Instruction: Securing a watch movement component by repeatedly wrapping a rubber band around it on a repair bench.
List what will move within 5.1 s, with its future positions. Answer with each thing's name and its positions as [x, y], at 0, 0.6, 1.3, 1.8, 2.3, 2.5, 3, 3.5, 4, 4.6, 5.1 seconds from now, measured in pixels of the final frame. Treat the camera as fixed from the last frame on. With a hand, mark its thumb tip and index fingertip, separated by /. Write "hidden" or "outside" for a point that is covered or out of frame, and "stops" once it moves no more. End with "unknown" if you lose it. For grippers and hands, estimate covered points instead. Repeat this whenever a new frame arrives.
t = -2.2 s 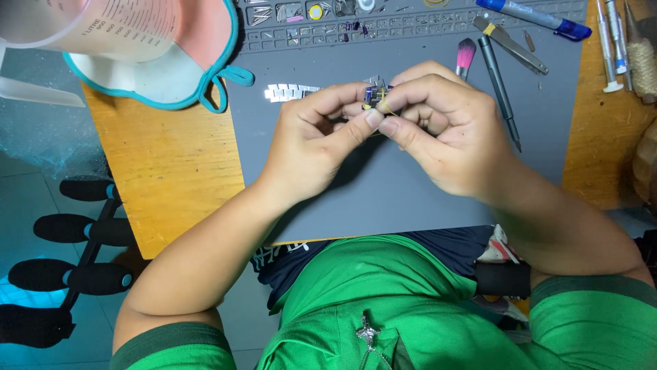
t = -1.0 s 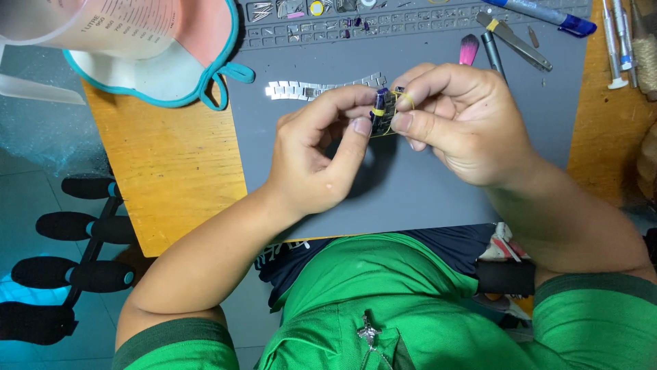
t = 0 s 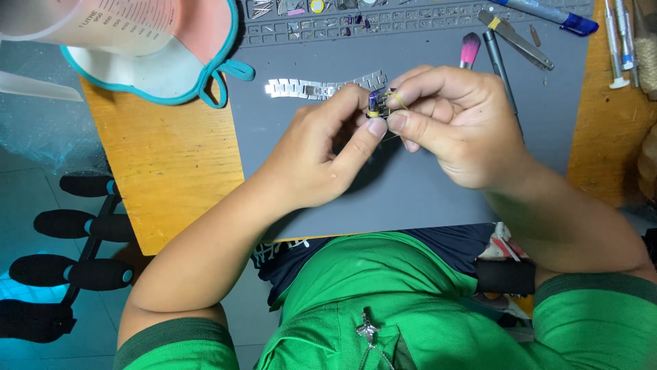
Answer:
metal and purple watch assembly: [379, 106] [374, 104] [371, 107] [368, 94] [359, 94] [361, 95] [379, 141] [388, 154] [382, 118] [381, 113] [389, 124]
yellow rubber band: [395, 106] [391, 104] [387, 110] [377, 113] [363, 121] [365, 122] [377, 141] [395, 146] [387, 118] [387, 115] [392, 125]
left hand: [379, 126]/[365, 129] [376, 121]/[354, 133] [374, 119]/[348, 139] [360, 97]/[345, 121] [344, 86]/[352, 112] [344, 90]/[354, 109] [363, 132]/[372, 152] [383, 153]/[350, 161] [379, 132]/[354, 141] [375, 126]/[366, 129] [382, 135]/[362, 147]
right hand: [392, 124]/[396, 103] [387, 125]/[386, 103] [381, 128]/[382, 106] [391, 131]/[386, 131] [376, 140]/[373, 144] [377, 138]/[374, 141] [401, 129]/[402, 83] [434, 144]/[439, 85] [410, 160]/[422, 152] [401, 152]/[419, 149] [408, 160]/[411, 164]

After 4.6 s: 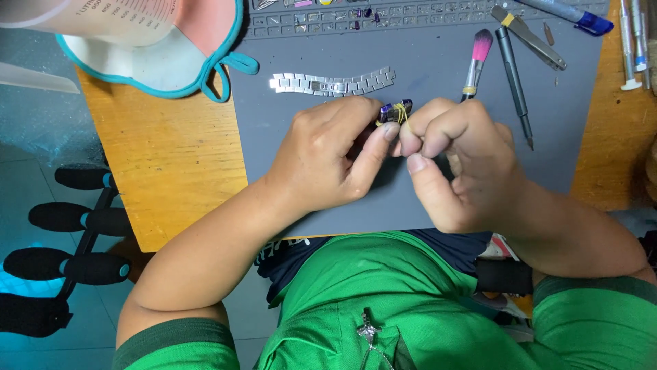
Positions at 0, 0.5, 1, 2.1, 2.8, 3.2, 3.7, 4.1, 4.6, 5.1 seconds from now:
metal and purple watch assembly: [395, 113] [402, 125] [395, 115] [380, 96] [353, 89] [343, 69] [346, 98] [351, 112] [369, 143] [396, 145]
yellow rubber band: [401, 115] [405, 126] [401, 118] [379, 116] [350, 112] [346, 104] [344, 131] [349, 140] [362, 146] [407, 140]
left hand: [389, 126]/[378, 129] [395, 136]/[373, 147] [390, 129]/[367, 141] [367, 96]/[356, 121] [335, 85]/[350, 108] [321, 61]/[338, 82] [328, 87]/[345, 111] [329, 102]/[337, 122] [351, 128]/[359, 148] [391, 146]/[359, 156]
right hand: [414, 153]/[434, 151] [420, 162]/[424, 166] [422, 156]/[439, 160] [396, 166]/[421, 163] [387, 188]/[404, 179] [376, 163]/[392, 146] [371, 201]/[395, 152] [416, 132]/[429, 103] [498, 112]/[450, 58] [552, 193]/[474, 84]

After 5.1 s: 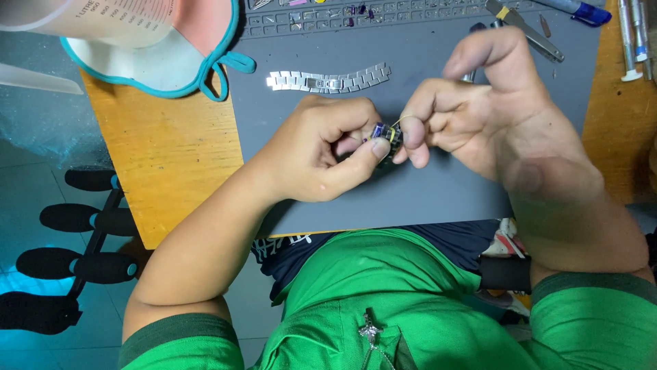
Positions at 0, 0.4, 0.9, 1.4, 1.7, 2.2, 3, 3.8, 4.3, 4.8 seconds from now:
metal and purple watch assembly: [388, 140] [376, 108] [356, 94] [347, 86] [341, 82] [355, 99] [356, 128] [371, 107] [371, 92] [384, 100]
yellow rubber band: [393, 133] [383, 109] [356, 105] [343, 97] [335, 92] [349, 106] [350, 130] [368, 107] [369, 95] [385, 99]
left hand: [382, 141]/[352, 151] [373, 119]/[353, 133] [339, 84]/[342, 110] [328, 75]/[334, 102] [319, 68]/[318, 101] [337, 83]/[335, 110] [334, 113]/[344, 138] [356, 112]/[363, 109] [359, 101]/[366, 90] [370, 112]/[382, 89]
right hand: [526, 179]/[458, 78] [416, 199]/[418, 175] [368, 193]/[355, 175] [361, 176]/[354, 165] [353, 168]/[342, 154] [348, 196]/[361, 179] [408, 166]/[417, 167] [521, 95]/[432, 18] [547, 102]/outside [462, 145]/[468, 7]

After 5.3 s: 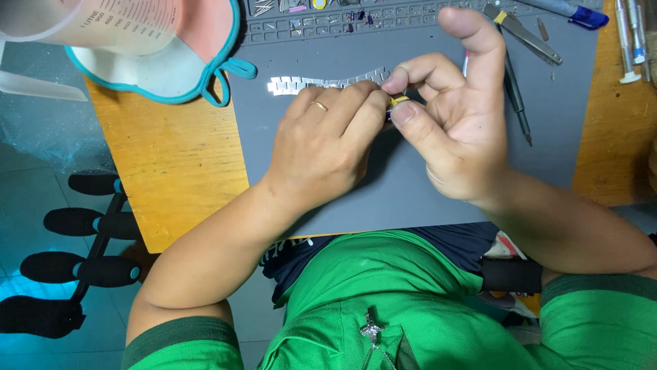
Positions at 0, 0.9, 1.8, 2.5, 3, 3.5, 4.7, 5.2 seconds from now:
metal and purple watch assembly: [397, 106] [396, 130] [406, 161] [393, 177] [391, 159] [384, 143] [379, 140] [374, 124]
yellow rubber band: [397, 101] [396, 123] [403, 152] [400, 176] [388, 146] [380, 127] [380, 132] [378, 119]
left hand: [367, 112]/[381, 94] [378, 148]/[402, 92] [388, 185]/[399, 126] [385, 202]/[393, 154] [383, 191]/[406, 128] [379, 146]/[397, 116] [373, 144]/[393, 119] [364, 130]/[378, 97]
right hand: [399, 112]/[452, 24] [397, 144]/[430, 117] [418, 180]/[441, 192] [410, 208]/[428, 231] [420, 172]/[415, 204] [392, 155]/[406, 147] [384, 173]/[446, 194] [384, 151]/[449, 180]

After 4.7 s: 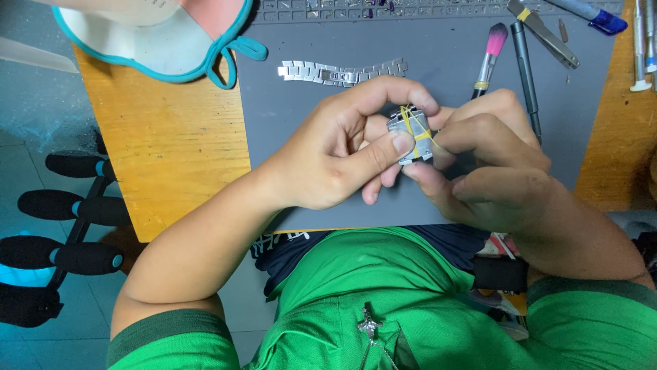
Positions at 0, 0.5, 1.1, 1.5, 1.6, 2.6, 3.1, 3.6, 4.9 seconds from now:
metal and purple watch assembly: [413, 136] [405, 118] [399, 105] [403, 112] [403, 117] [417, 123] [417, 124] [418, 130] [431, 111]
yellow rubber band: [413, 126] [406, 113] [396, 104] [400, 113] [400, 117] [417, 123] [418, 127] [417, 135] [431, 111]
left hand: [410, 139]/[429, 114] [400, 124]/[415, 89] [394, 115]/[403, 76] [393, 120]/[406, 87] [394, 123]/[408, 92] [417, 153]/[395, 105] [416, 149]/[404, 128] [418, 156]/[411, 139] [401, 117]/[406, 92]
right hand: [414, 170]/[478, 195] [410, 147]/[477, 181] [408, 132]/[454, 168] [408, 137]/[465, 131] [414, 142]/[469, 122] [436, 121]/[473, 85] [427, 125]/[436, 124] [429, 133]/[429, 131] [433, 130]/[443, 84]

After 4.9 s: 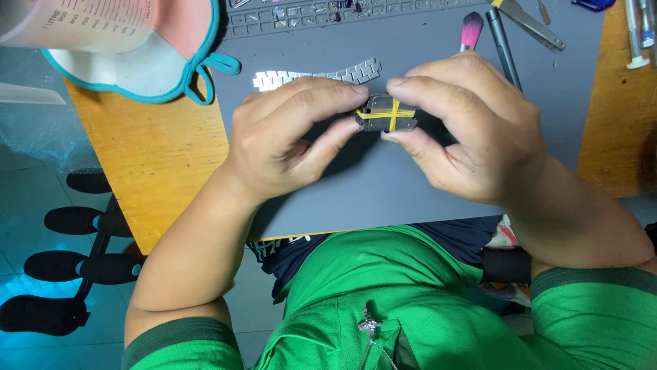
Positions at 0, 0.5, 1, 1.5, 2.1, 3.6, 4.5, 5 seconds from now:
metal and purple watch assembly: [387, 113] [388, 100] [382, 107] [381, 105] [383, 106] [376, 85] [369, 104] [366, 107]
yellow rubber band: [387, 114] [388, 100] [382, 108] [381, 107] [383, 108] [379, 82] [370, 104] [368, 106]
left hand: [358, 122]/[360, 96] [372, 122]/[360, 74] [362, 111]/[355, 96] [360, 115]/[356, 79] [356, 117]/[364, 86] [349, 106]/[356, 75] [348, 106]/[385, 90] [379, 134]/[370, 81]
right hand: [391, 133]/[397, 85] [388, 114]/[403, 75] [380, 115]/[392, 83] [383, 112]/[399, 79] [381, 121]/[398, 81] [399, 86]/[369, 99] [362, 134]/[371, 70] [383, 116]/[389, 78]

